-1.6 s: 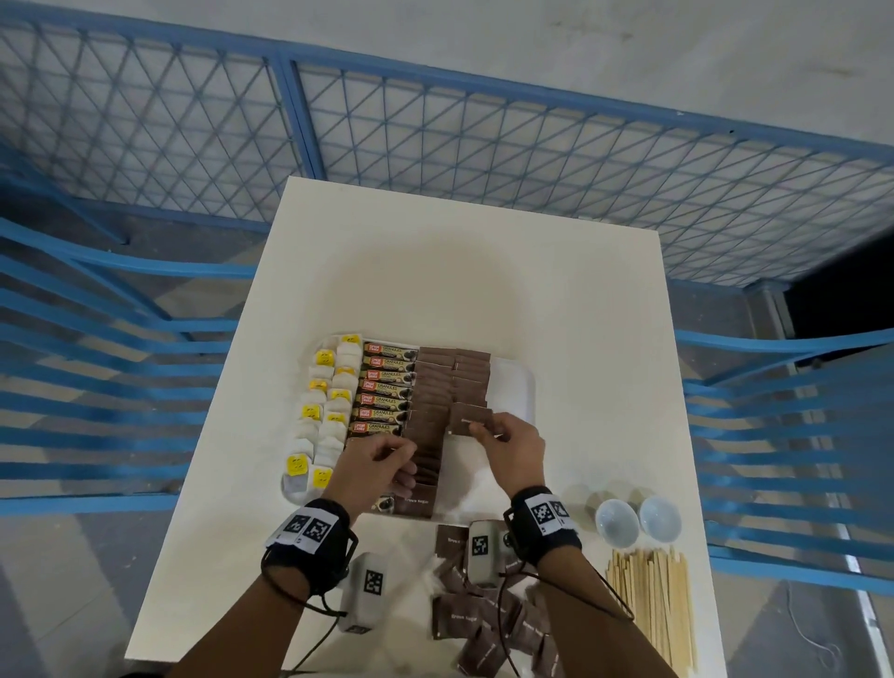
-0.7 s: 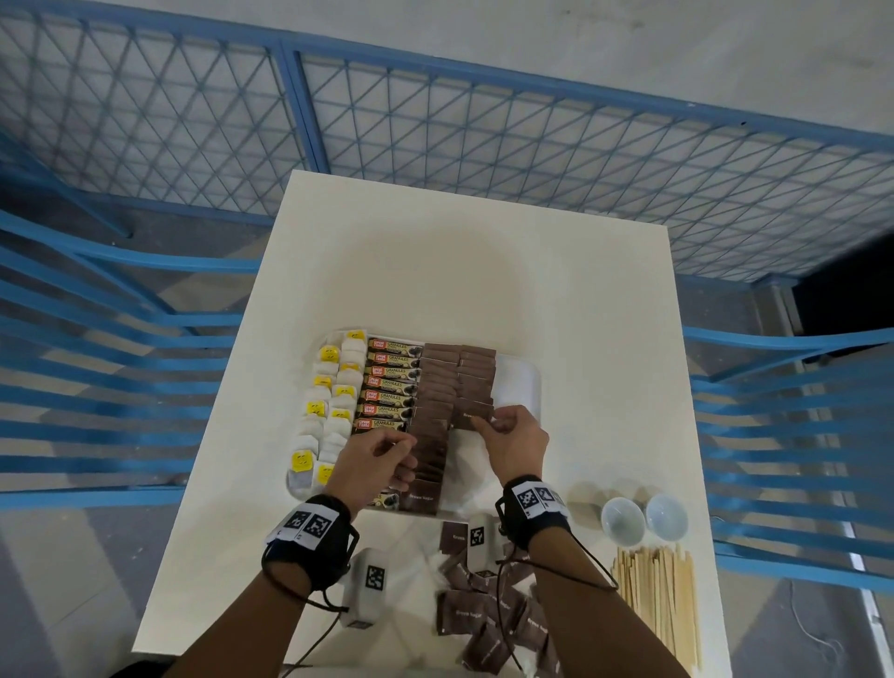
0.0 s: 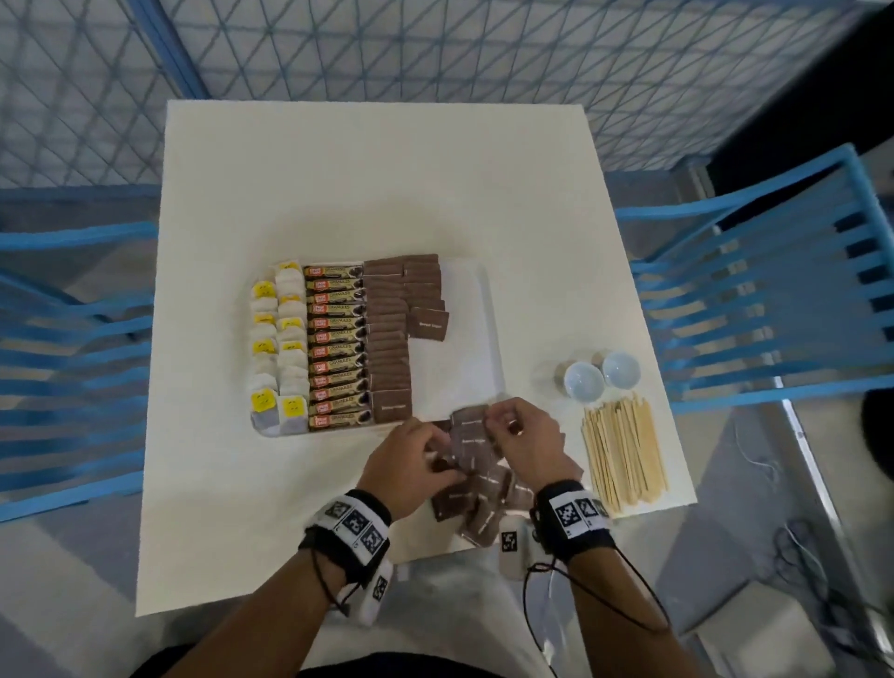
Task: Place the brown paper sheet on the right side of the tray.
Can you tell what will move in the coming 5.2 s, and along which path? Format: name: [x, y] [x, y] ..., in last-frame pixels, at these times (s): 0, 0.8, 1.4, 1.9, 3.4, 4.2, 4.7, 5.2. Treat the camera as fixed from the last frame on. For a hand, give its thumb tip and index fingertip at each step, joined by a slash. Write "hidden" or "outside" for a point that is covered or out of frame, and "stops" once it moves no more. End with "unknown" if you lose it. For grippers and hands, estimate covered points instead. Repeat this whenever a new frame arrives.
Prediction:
brown paper sachet: hidden hidden hidden [468, 415] [408, 352] [434, 325] stops
small bunch of brown sachets: [450, 450] [458, 458] [446, 468] [434, 451] [389, 364] [370, 376] stops
left hand: [464, 477]/[449, 449] [441, 476]/[442, 455] [428, 476]/[426, 462] [417, 442]/[418, 426] [380, 329]/[399, 345] [376, 360]/[385, 373] [368, 362]/[376, 373] [374, 377]/[383, 365]
right hand: [493, 424]/[490, 418] [496, 438]/[494, 431] [477, 465]/[480, 448] [473, 430]/[476, 423] [412, 353]/[420, 363] [438, 334]/[449, 334] stops

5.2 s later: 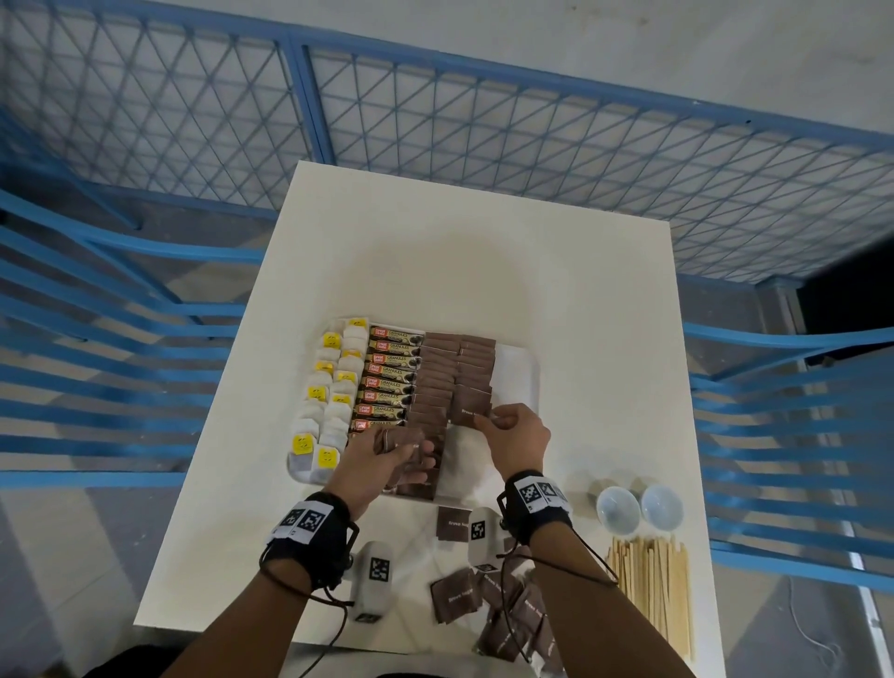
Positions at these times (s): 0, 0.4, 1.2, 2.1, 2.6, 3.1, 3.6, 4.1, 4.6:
brown paper sachet: hidden [424, 432] [426, 438] [469, 417] [469, 417] [470, 416] [470, 416] hidden hidden
left hand: [408, 451]/[419, 440] [418, 430]/[424, 433] [413, 443]/[408, 448] [395, 457]/[407, 444] [402, 452]/[409, 443] [409, 436]/[408, 445] [399, 436]/[404, 437] [413, 440]/[410, 441] [403, 423]/[404, 439]
right hand: [479, 416]/[494, 417] [430, 427]/[431, 428] [429, 436]/[439, 441] [469, 425]/[488, 422] [473, 427]/[489, 425] [417, 438]/[420, 438] [411, 444]/[419, 443] [430, 435]/[429, 432] [430, 434]/[426, 438]

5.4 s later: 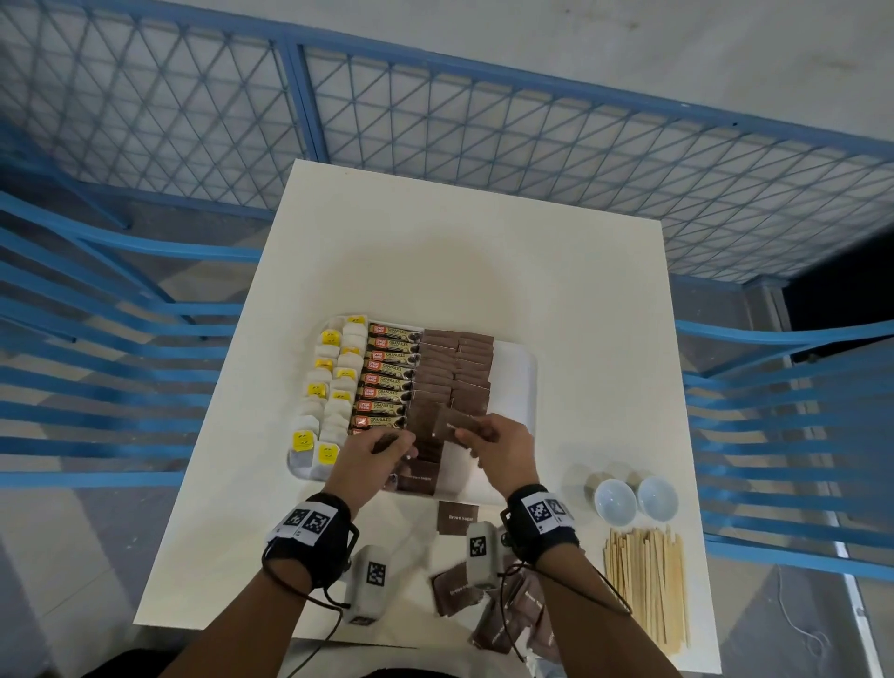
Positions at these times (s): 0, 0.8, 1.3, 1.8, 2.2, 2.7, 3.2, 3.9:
brown paper sachet: hidden hidden [401, 439] [412, 434] [417, 425] [419, 422] [473, 425] [466, 428]
left hand: [407, 439]/[413, 440] [401, 457]/[407, 446] [402, 455]/[409, 438] [407, 436]/[411, 435] [400, 425]/[399, 426] [409, 446]/[411, 432] [397, 440]/[400, 442] [399, 444]/[402, 448]
right hand: [457, 432]/[467, 434] [465, 425]/[485, 418] [470, 411]/[483, 410] [420, 426]/[426, 437] [415, 427]/[420, 433] [427, 436]/[436, 438] [472, 435]/[488, 442] [464, 433]/[487, 438]

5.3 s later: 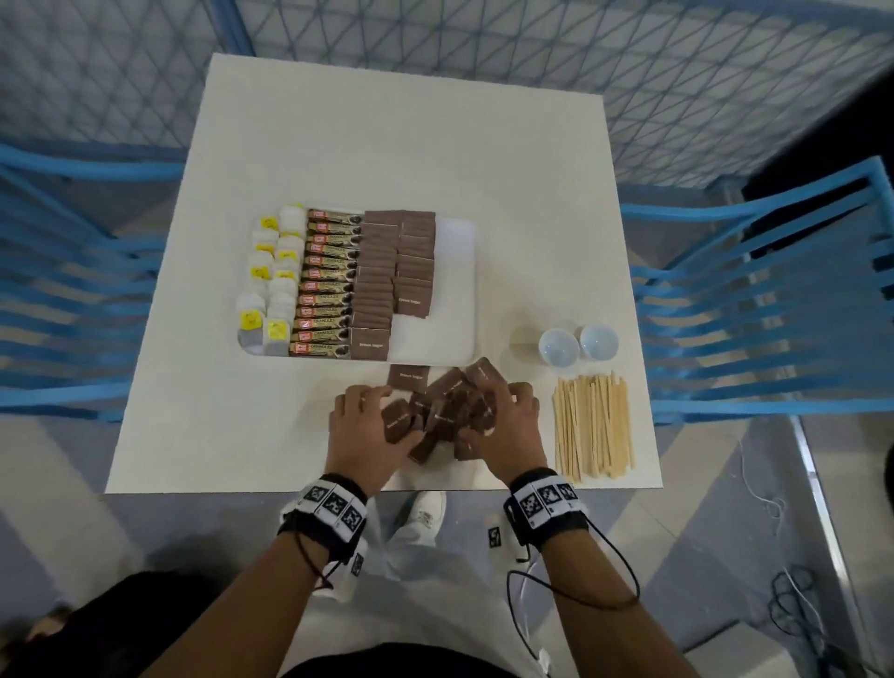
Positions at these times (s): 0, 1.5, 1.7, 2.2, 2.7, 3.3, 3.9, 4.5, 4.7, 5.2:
bunch of brown sachets: [440, 411] [390, 365] [369, 347] [359, 321] [375, 308] [384, 309] [358, 330] [347, 320] [351, 319] [348, 312]
left hand: [417, 436]/[390, 398] [384, 363]/[403, 354] [372, 330]/[388, 335] [364, 317]/[379, 307] [394, 291]/[398, 298] [401, 297]/[398, 299] [367, 330]/[372, 319] [354, 325]/[362, 308] [361, 318]/[366, 310] [367, 306]/[368, 296]
right hand: [468, 434]/[481, 377] [402, 342]/[408, 333] [383, 330]/[399, 322] [380, 308]/[397, 297] [404, 291]/[402, 282] [425, 292]/[418, 303] [417, 308]/[426, 309] [410, 308]/[429, 293] [414, 300]/[429, 293] [381, 303]/[386, 305]

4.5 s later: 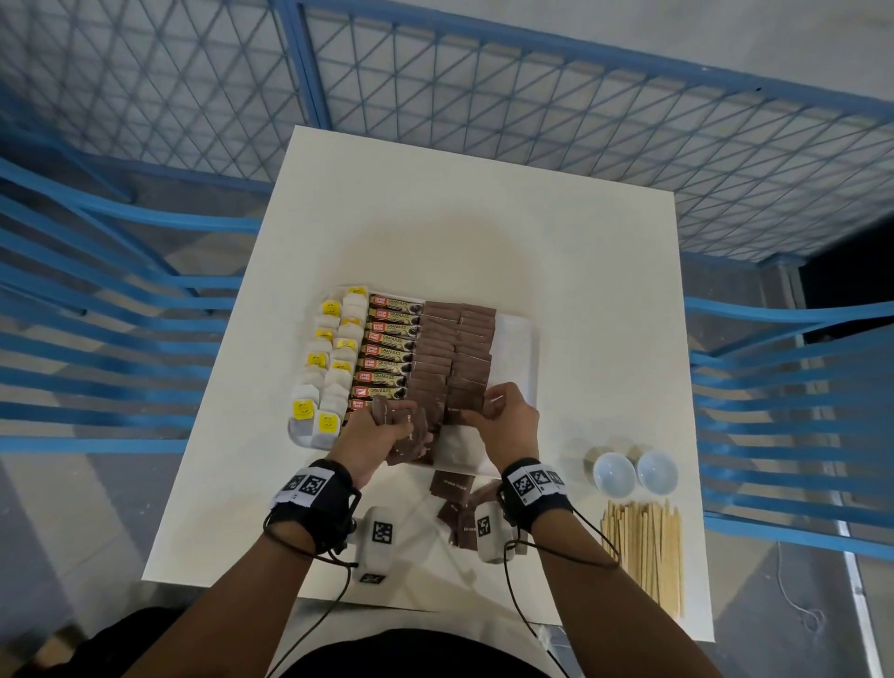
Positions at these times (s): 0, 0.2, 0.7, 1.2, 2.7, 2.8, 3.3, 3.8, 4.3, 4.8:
brown paper sachet: hidden hidden [427, 411] [427, 417] [464, 416] [464, 415] [462, 420] hidden hidden hidden
bunch of brown sachets: [401, 426] [405, 426] [404, 423] [402, 422] [391, 454] [389, 453] [395, 456] stops
left hand: [407, 432]/[417, 413] [415, 426]/[420, 416] [424, 417]/[425, 405] [417, 398]/[423, 399] [392, 418]/[407, 424] [392, 417]/[407, 424] [406, 417]/[410, 419] [426, 436]/[418, 432] [404, 412]/[409, 418] [415, 425]/[417, 418]
right hand: [464, 414]/[485, 400] [469, 408]/[485, 403] [437, 414]/[442, 416] [441, 409]/[440, 416] [465, 422]/[478, 424] [464, 422]/[478, 424] [475, 413]/[488, 423] [435, 413]/[434, 417] [417, 419]/[428, 423] [435, 400]/[436, 416]

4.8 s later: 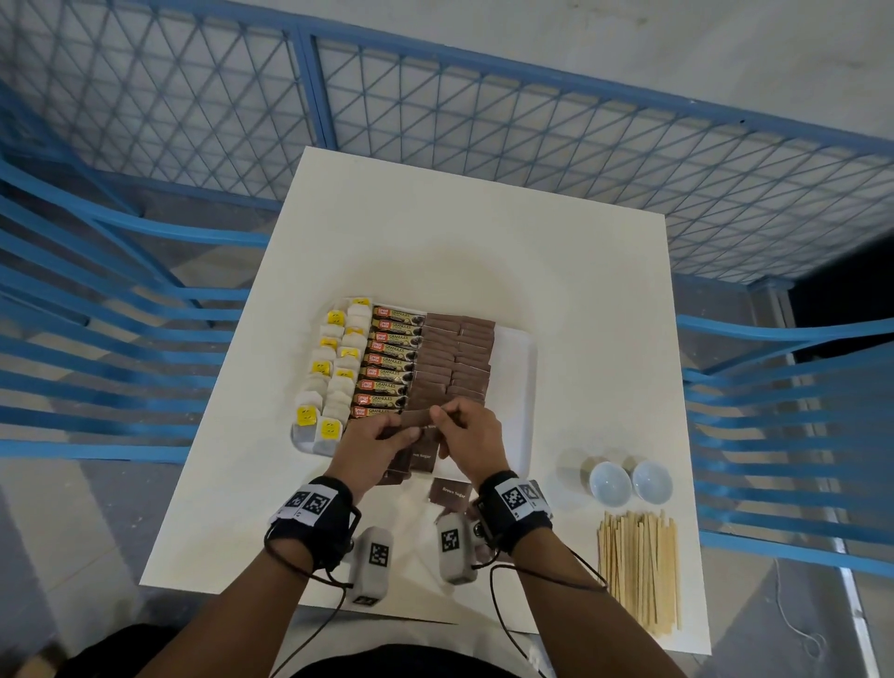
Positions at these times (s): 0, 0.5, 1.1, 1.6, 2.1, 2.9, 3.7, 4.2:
brown paper sachet: [416, 418] [425, 415] [470, 431] [462, 433] [462, 432] hidden hidden hidden
brown paper sachet: hidden hidden hidden hidden hidden [417, 434] [422, 427] [446, 429]
left hand: [416, 431]/[418, 424] [421, 426]/[414, 432] [391, 444]/[406, 430] [394, 445]/[403, 426] [402, 442]/[400, 426] [413, 434]/[414, 430] [416, 440]/[413, 442] [404, 442]/[408, 442]
right hand: [436, 407]/[437, 422] [441, 419]/[444, 425] [471, 437]/[483, 442] [460, 442]/[479, 438] [462, 438]/[483, 433] [424, 430]/[428, 427] [431, 429]/[432, 437] [458, 439]/[458, 446]

